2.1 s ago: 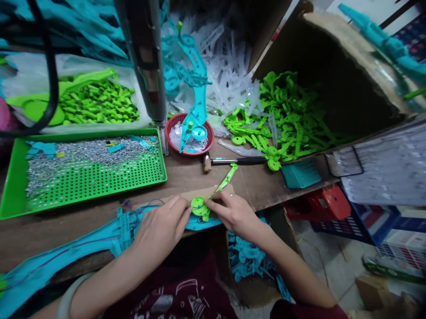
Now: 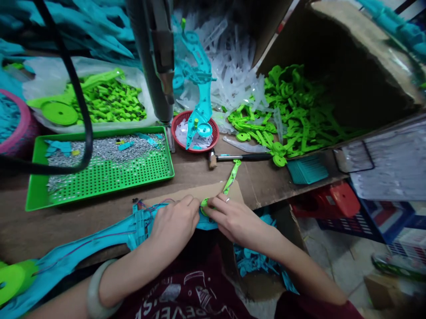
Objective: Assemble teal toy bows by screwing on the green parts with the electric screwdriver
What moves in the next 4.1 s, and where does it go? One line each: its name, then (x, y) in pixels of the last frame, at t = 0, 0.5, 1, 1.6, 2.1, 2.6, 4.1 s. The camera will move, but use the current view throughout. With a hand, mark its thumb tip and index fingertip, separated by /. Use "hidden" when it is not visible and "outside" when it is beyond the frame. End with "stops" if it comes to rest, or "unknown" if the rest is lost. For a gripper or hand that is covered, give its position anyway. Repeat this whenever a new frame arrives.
teal toy bow body: (140, 226) (144, 245) (141, 246) (138, 225) (139, 230) stops
translucent plastic blade insert: (243, 145) (243, 145) (243, 145) (236, 142) (283, 174) (252, 193) (243, 194)
left hand: (193, 208)/(193, 213) (187, 212)/(184, 219) (194, 198)/(195, 206) (194, 228)/(198, 214) (209, 273)/(226, 252) (237, 226)/(240, 202) (219, 201)/(223, 191)
right hand: (214, 219)/(203, 211) (204, 221)/(206, 219) (203, 223)/(198, 215) (242, 150)/(239, 149) (279, 183)/(282, 167) (249, 205)/(242, 194) (236, 196)/(228, 183)

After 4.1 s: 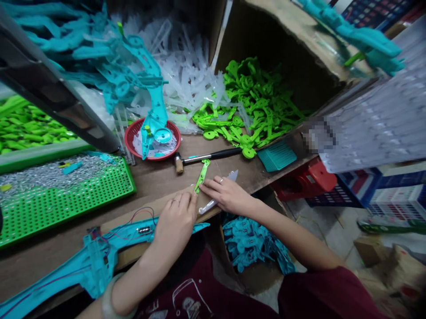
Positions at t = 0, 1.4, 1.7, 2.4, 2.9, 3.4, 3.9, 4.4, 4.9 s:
green bow limb base half: (199, 183) (192, 198) (192, 197) (192, 195) (193, 192) (193, 197) (194, 206) hidden hidden
translucent plastic blade insert: (218, 193) (205, 195) (208, 195) (201, 202) (201, 196) stops
green bow limb cover with disc: hidden hidden hidden hidden (220, 126) (232, 110) (193, 212) (198, 185) (197, 186)
left hand: (191, 206)/(195, 195) (182, 234)/(181, 224) (182, 232)/(182, 224) (170, 237)/(193, 217) (173, 231)/(193, 218) (176, 233)/(190, 216) (170, 243)/(175, 234) (179, 223)/(179, 211) (181, 235)/(179, 216)
right hand: (210, 198)/(199, 186) (196, 198)/(201, 197) (197, 197)/(202, 195) (202, 187)/(201, 171) (221, 140)/(223, 137) (250, 103)/(245, 107) (229, 198)/(216, 171) (183, 227)/(180, 200) (186, 231)/(179, 206)

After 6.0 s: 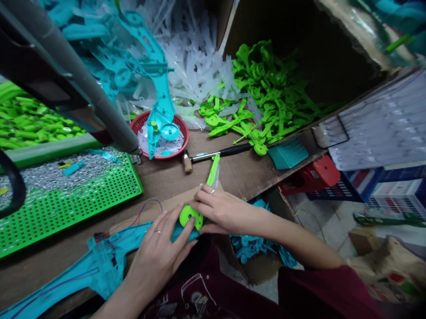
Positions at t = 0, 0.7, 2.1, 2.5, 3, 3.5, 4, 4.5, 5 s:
translucent plastic blade insert: (219, 183) (219, 200) hidden hidden hidden hidden (195, 209) stops
green bow limb cover with disc: (208, 186) (211, 198) (203, 194) (203, 194) (203, 194) (203, 195) (194, 205) (193, 205) (189, 212)
gray electric screwdriver: (63, 80) (63, 80) (125, 95) (132, 112) (113, 132) (107, 126) (255, 133) (239, 134) (202, 128)
left hand: (190, 236)/(194, 219) (199, 234)/(196, 212) (88, 203)/(103, 179) (155, 276)/(155, 248) (154, 257)/(161, 229) (178, 246)/(181, 220) (173, 257)/(173, 232) (168, 258)/(173, 231) (179, 244)/(176, 227)
right hand: (198, 236)/(189, 208) (223, 167)/(219, 169) (65, 128)/(108, 82) (19, 158)/(48, 107) (14, 170)/(47, 143) outside/(17, 133) (214, 137)/(219, 130) (203, 140)/(209, 139) (124, 141)/(141, 123)

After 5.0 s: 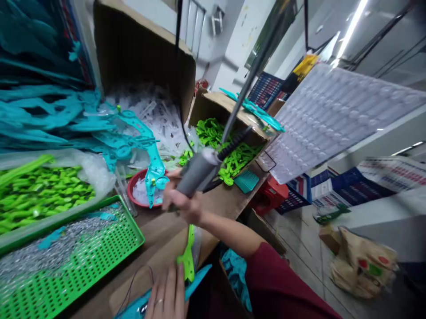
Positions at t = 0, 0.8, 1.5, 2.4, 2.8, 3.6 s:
teal toy bow body: (133, 310) (133, 310) (133, 310) (133, 310) outside outside
green bow limb cover with disc: (189, 250) (188, 242) (187, 246) (187, 241) (183, 244) (188, 231)
gray electric screwdriver: (193, 177) (96, 213) (197, 192) (230, 205) (236, 239) (233, 213)
left hand: (185, 288)/(182, 264) (183, 290)/(183, 265) (183, 291)/(186, 265) (195, 288)/(186, 264) (179, 293)/(187, 275) (191, 262)/(191, 246)
right hand: (163, 193)/(161, 182) (50, 254)/(62, 231) (155, 215)/(157, 197) (203, 219)/(202, 206) (225, 268)/(215, 233) (208, 220)/(208, 204)

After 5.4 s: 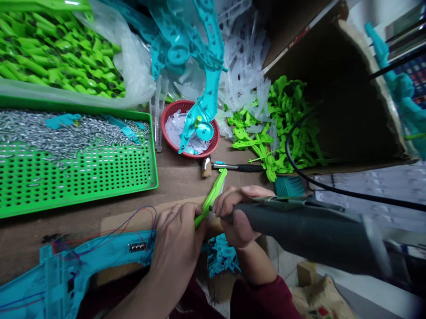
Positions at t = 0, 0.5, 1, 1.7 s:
gray electric screwdriver: (310, 232) (313, 236) (357, 212) (244, 121)
left hand: (201, 220)/(200, 217) (203, 217)/(201, 218) (198, 222)/(203, 221) (179, 268)/(190, 239)
right hand: (235, 215)/(249, 193) (237, 232)/(241, 205) (283, 232)/(275, 191) (1, 116)/(40, 82)

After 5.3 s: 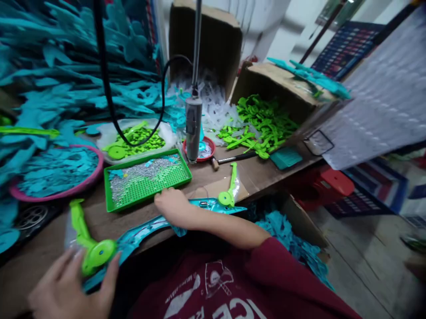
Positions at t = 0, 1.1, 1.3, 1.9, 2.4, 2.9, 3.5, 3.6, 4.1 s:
teal toy bow body: hidden (172, 215) (174, 212) (183, 210) (179, 217) (177, 212) (176, 214) stops

